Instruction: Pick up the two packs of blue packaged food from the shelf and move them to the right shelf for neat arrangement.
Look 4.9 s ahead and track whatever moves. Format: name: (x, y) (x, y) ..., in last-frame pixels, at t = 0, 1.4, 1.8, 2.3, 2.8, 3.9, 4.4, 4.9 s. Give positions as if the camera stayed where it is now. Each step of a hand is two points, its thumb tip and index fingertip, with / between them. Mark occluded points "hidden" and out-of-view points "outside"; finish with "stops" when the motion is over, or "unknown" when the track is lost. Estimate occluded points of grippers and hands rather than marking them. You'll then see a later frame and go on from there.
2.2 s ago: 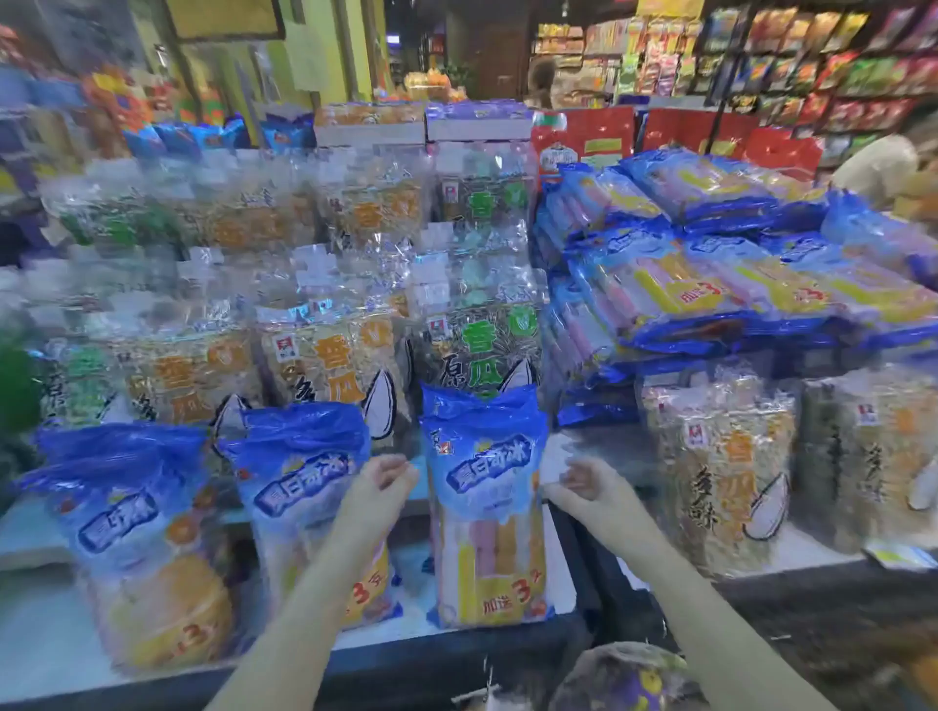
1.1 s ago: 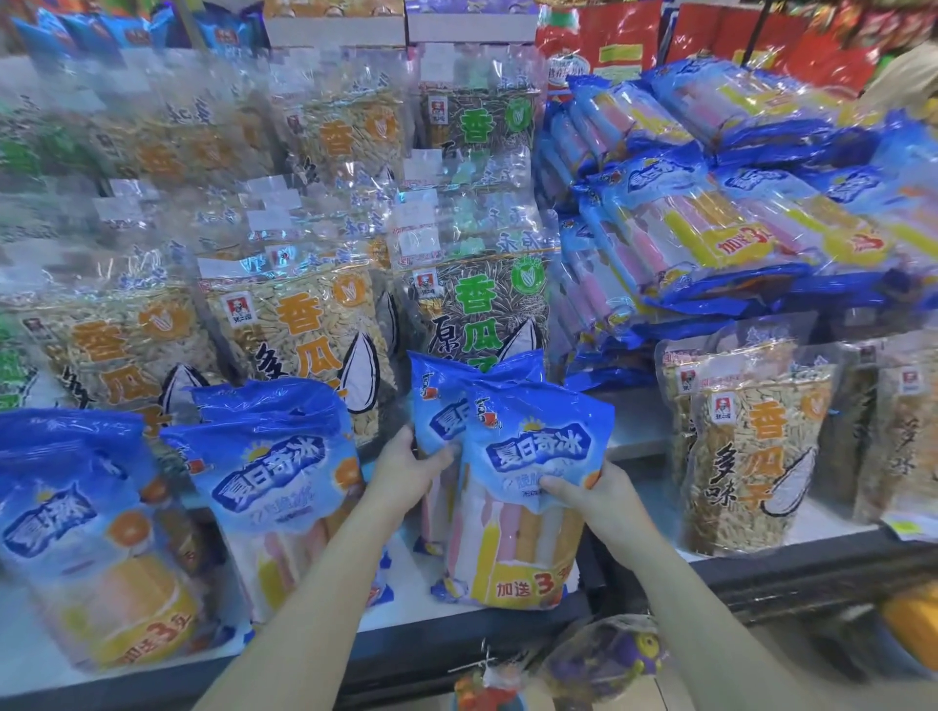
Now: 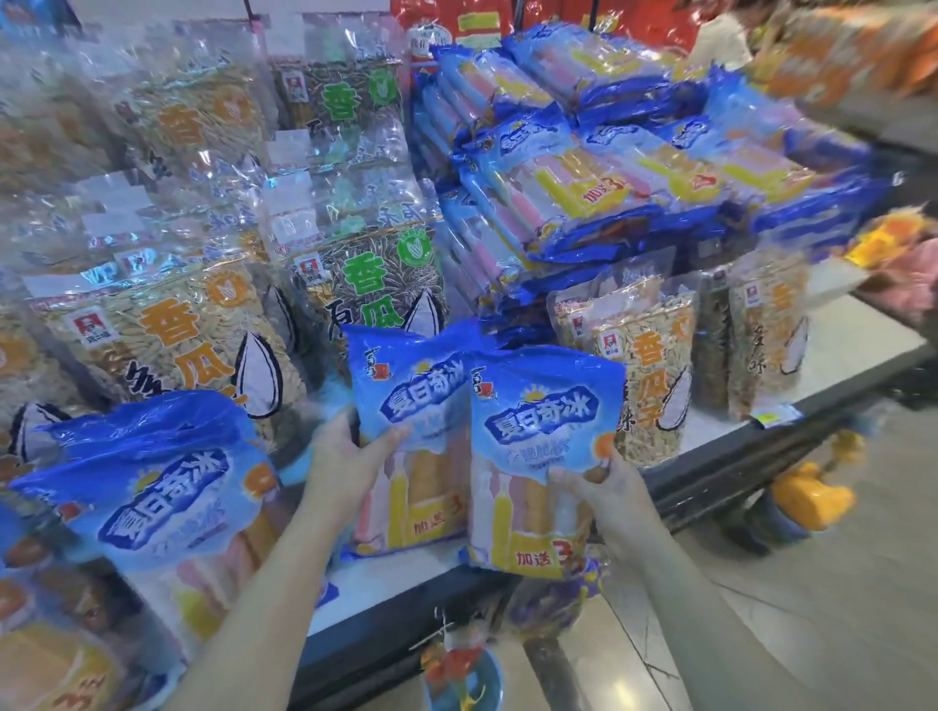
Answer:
blue ice pop pack: (539, 462) outside outside outside outside (899, 270) (867, 289) (869, 289)
blue ice pop pack: (413, 437) outside outside (910, 258) (880, 259) (860, 212) stops
left hand: (403, 430)/(391, 427) outside outside/(927, 269) (893, 256)/(879, 247) (870, 252)/(831, 254) (846, 366)/(794, 351) stops
right hand: (544, 470)/(558, 449) outside outside outside outside (922, 269)/(907, 257) (886, 283)/(876, 272) (900, 280)/(905, 265)

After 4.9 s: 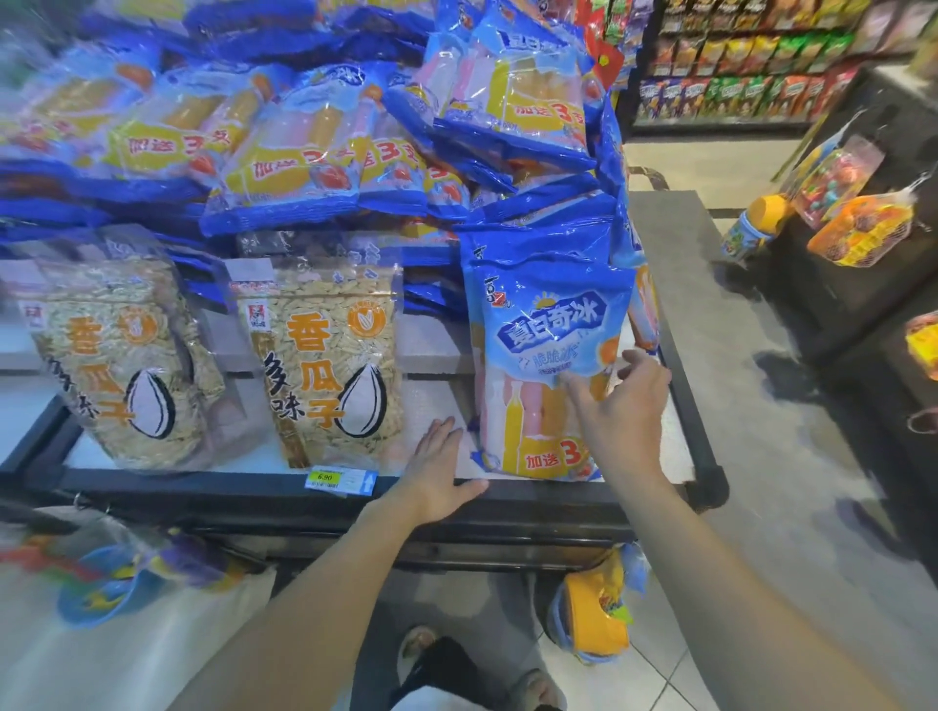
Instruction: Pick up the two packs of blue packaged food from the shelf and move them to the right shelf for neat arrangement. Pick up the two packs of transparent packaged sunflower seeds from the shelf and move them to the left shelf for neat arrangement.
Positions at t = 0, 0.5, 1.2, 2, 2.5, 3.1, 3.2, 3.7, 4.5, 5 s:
clear sunflower seed pack: (322, 367) (322, 367) (375, 383) (387, 418) (391, 430) outside outside outside outside outside
clear sunflower seed pack: hidden hidden (278, 343) (277, 363) (171, 441) outside outside outside outside outside
left hand: (484, 474)/(462, 421) (254, 392)/(258, 390) (276, 321)/(282, 322) (280, 358)/(266, 333) (154, 441)/(125, 416) outside outside outside outside outside
right hand: (563, 371)/(619, 354) (360, 380)/(419, 342) (381, 392)/(441, 382) (404, 419)/(449, 381) (411, 436)/(461, 388) outside/(39, 431) outside outside outside outside

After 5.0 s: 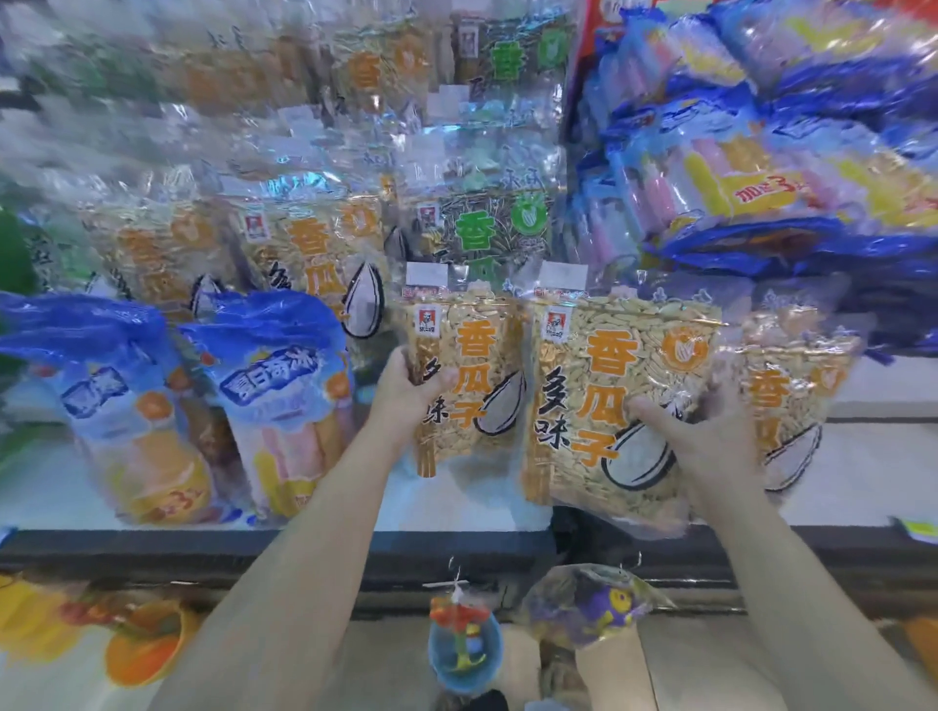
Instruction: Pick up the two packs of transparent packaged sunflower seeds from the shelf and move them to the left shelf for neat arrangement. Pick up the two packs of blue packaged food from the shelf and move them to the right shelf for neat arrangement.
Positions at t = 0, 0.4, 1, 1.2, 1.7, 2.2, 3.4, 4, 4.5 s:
clear sunflower seed pack: (619, 403) (595, 403) (553, 400) (524, 404) (490, 416) (488, 412) (509, 426) stops
clear sunflower seed pack: (469, 374) (458, 386) (418, 336) stops
blue ice pop pack: (281, 418) (281, 418) (281, 418) (281, 418) (281, 418) (281, 418) (281, 418) (237, 431) (158, 448)
blue ice pop pack: (276, 308) (276, 308) (276, 308) (276, 308) (276, 308) (276, 308) (276, 308) (276, 308) (290, 370)
left hand: (459, 373)/(429, 357) (451, 390)/(426, 372) (440, 519)/(406, 476) (438, 533)/(405, 503) (431, 538)/(407, 481) (440, 532)/(405, 479) (267, 435)/(236, 415) (255, 451)/(235, 416) (192, 460)/(173, 420)
right hand: (624, 403)/(667, 370) (601, 408)/(640, 378) (560, 412)/(603, 379) (532, 420)/(571, 385) (499, 431)/(531, 399) (502, 420)/(556, 394) (336, 360)/(373, 363) (330, 349)/(345, 365) (292, 384)/(323, 381)

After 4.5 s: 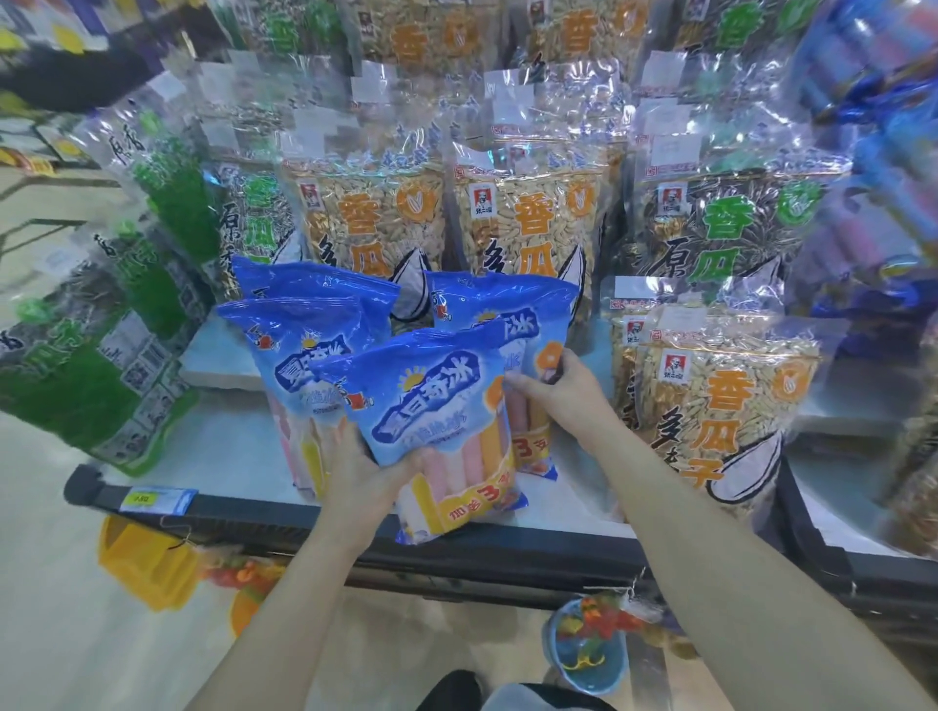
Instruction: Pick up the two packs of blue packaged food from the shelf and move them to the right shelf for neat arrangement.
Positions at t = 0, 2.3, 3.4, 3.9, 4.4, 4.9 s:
blue ice pop pack: (437, 437) outside outside outside outside outside
blue ice pop pack: (516, 359) outside outside outside outside outside
left hand: (438, 448)/(399, 403) outside outside outside outside outside
right hand: (507, 373)/(539, 372) outside outside outside outside outside

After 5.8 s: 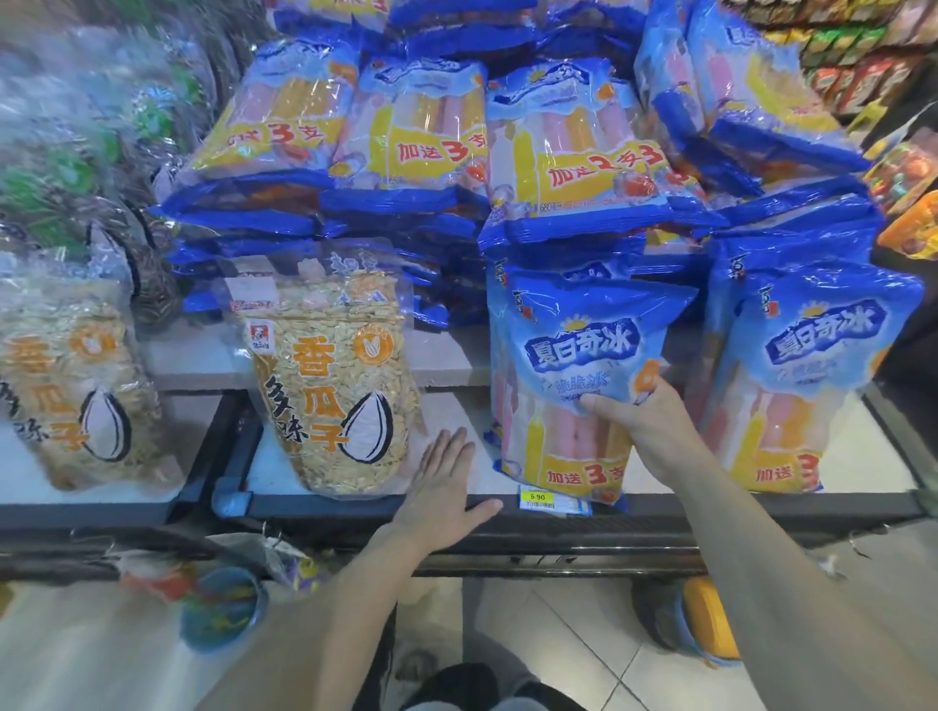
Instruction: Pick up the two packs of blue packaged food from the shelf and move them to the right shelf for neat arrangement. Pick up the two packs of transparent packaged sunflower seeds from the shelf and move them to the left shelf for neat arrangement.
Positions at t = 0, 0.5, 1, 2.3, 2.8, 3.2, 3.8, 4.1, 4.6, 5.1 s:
clear sunflower seed pack: (330, 384) (330, 384) (330, 384) (183, 401) (68, 450) outside outside outside outside outside
clear sunflower seed pack: (330, 267) (330, 267) (330, 267) (312, 347) (305, 382) (219, 417) outside outside outside outside
left hand: (498, 494)/(469, 434) (497, 497)/(469, 436) (428, 478)/(429, 468) (209, 421)/(184, 397) (98, 471)/(68, 453) unknown
right hand: (581, 407)/(585, 373) (556, 392)/(604, 372) (557, 363)/(583, 377) (327, 352)/(384, 333) (334, 373)/(374, 351) (264, 394)/(312, 368) outside outside outside outside

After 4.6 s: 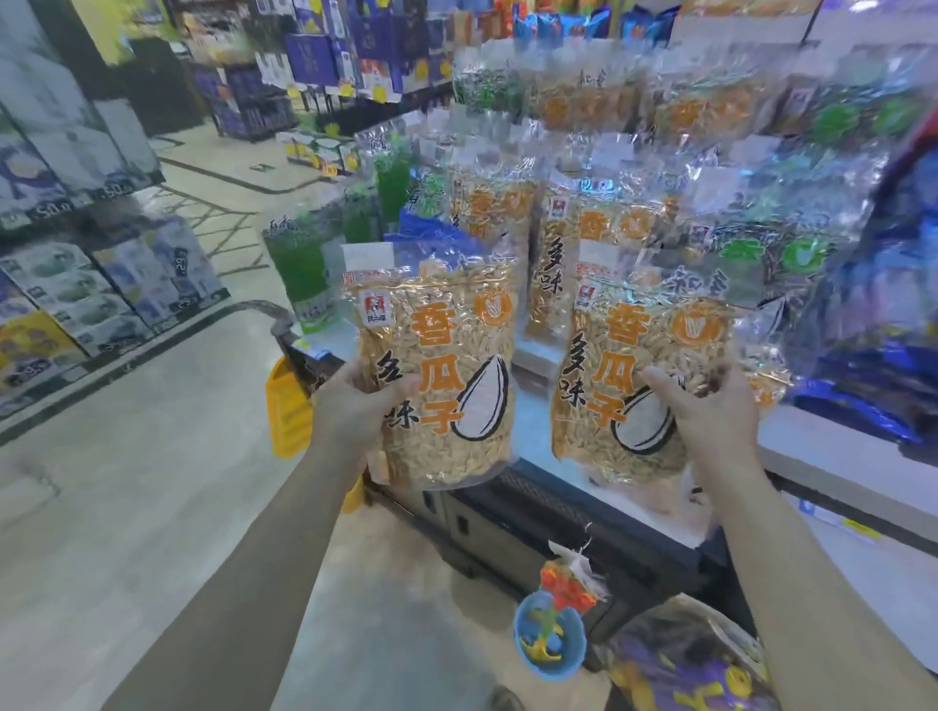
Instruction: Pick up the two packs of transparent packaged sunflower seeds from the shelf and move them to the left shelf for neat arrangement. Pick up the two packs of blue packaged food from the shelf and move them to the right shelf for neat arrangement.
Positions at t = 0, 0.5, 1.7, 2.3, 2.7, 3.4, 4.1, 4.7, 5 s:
clear sunflower seed pack: (437, 367) (502, 315) (527, 331) (543, 275) stops
clear sunflower seed pack: (638, 374) (646, 354) (610, 347) (568, 337) (528, 358) (529, 366) stops
blue ice pop pack: (419, 298) (419, 298) (419, 298) (419, 298) (419, 298) (419, 298) (419, 298) (409, 312) (386, 297)
blue ice pop pack: (442, 247) (442, 247) (442, 247) (442, 247) (442, 247) (442, 247) (442, 247) (442, 247) (446, 281)
left hand: (420, 380)/(401, 366) (490, 325)/(474, 314) (521, 329)/(505, 317) (480, 434)/(473, 374) (468, 444)/(472, 375) (468, 441)/(472, 372) (426, 342)/(414, 328) (408, 327)/(399, 309) (383, 315)/(385, 304)
right hand: (651, 364)/(688, 360) (648, 341)/(692, 344) (626, 348)/(653, 349) (580, 338)/(617, 330) (533, 360)/(560, 359) (538, 354)/(592, 368) (498, 315)/(530, 311) (462, 293)/(483, 293) (437, 293)/(471, 289)

